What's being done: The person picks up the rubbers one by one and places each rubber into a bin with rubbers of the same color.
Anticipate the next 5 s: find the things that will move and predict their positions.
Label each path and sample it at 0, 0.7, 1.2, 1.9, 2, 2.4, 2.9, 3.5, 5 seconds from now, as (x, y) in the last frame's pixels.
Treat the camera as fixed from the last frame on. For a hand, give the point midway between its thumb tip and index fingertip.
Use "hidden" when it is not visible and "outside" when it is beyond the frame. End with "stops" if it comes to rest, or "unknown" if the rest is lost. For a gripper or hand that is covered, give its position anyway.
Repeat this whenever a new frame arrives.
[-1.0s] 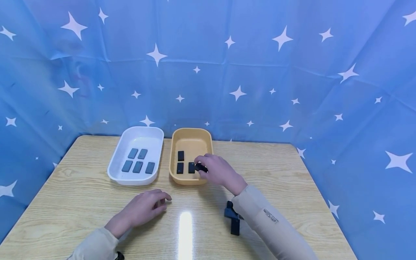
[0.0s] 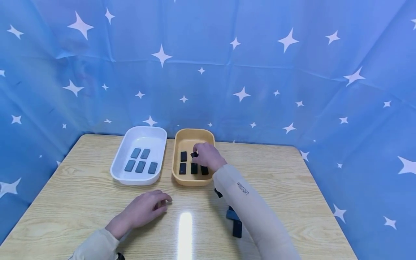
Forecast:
right hand: (198, 156) (198, 155) (197, 157) (200, 152) (200, 151) (201, 149) (211, 154) (224, 166) (237, 205)

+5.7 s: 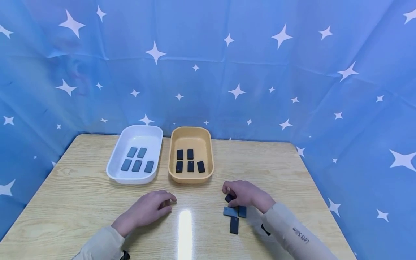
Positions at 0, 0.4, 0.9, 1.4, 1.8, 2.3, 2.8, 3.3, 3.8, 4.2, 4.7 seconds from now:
black rubber: (229, 198) (229, 197) (228, 195) (229, 191) (228, 184) (225, 177) (222, 172) (217, 163) (208, 150) (201, 148) (196, 151)
right hand: (232, 200) (233, 201) (231, 199) (232, 194) (231, 186) (228, 179) (224, 173) (218, 163) (210, 152) (204, 149) (202, 153)

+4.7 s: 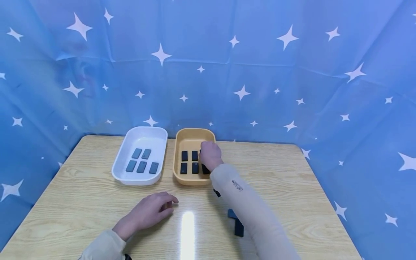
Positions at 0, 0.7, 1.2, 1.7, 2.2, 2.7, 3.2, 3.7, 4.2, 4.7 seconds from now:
left hand: (180, 207) (180, 207) (180, 208) (183, 208) (189, 209) (200, 211) (219, 212) (236, 212) (243, 217) (245, 218)
right hand: (207, 154) (207, 154) (209, 150) (214, 146) (228, 157) (243, 171) (255, 178) (257, 181) stops

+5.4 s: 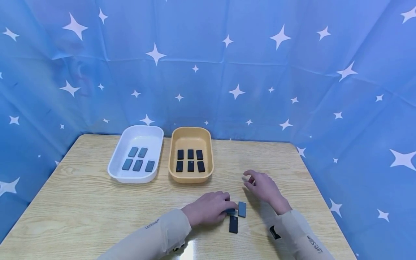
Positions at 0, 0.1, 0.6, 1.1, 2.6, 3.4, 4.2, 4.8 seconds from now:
blue-grey rubber: (229, 211) (229, 211) (220, 212) (209, 211) (157, 156) (149, 149) (154, 152) (154, 154)
left hand: (238, 211) (237, 211) (227, 213) (215, 213) (167, 157) (156, 150) stops
right hand: (250, 179) (249, 179) (248, 178) (244, 177) (240, 176) (243, 178) (247, 181) (247, 181)

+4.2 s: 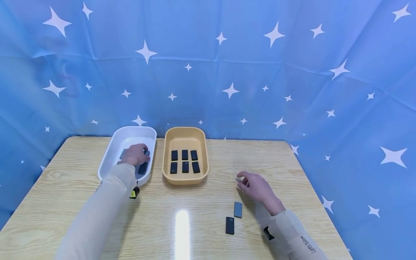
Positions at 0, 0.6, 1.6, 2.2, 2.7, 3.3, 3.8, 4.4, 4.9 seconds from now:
black rubber: (229, 225) (229, 225) (229, 225) (229, 225) (229, 225) (229, 224) (227, 222) (223, 211) (223, 200)
left hand: (153, 154) (152, 152) (156, 155) (177, 174) (185, 192) (185, 197) (186, 200) stops
right hand: (242, 181) (242, 181) (243, 183) (241, 192) (233, 210) (228, 222) (226, 225) (225, 214) (224, 202)

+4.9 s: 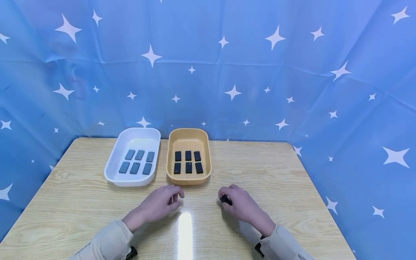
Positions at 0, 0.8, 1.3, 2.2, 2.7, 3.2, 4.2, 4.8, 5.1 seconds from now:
black rubber: (226, 200) (224, 177) (214, 162) (193, 147) (185, 141) (183, 143) (177, 145) stops
left hand: (187, 201) (186, 203) (184, 203) (181, 203) (181, 203) (180, 204) (179, 206) (183, 207) (187, 209)
right hand: (227, 201) (226, 177) (216, 162) (195, 147) (189, 142) (188, 143) (184, 144) (191, 136) (199, 137)

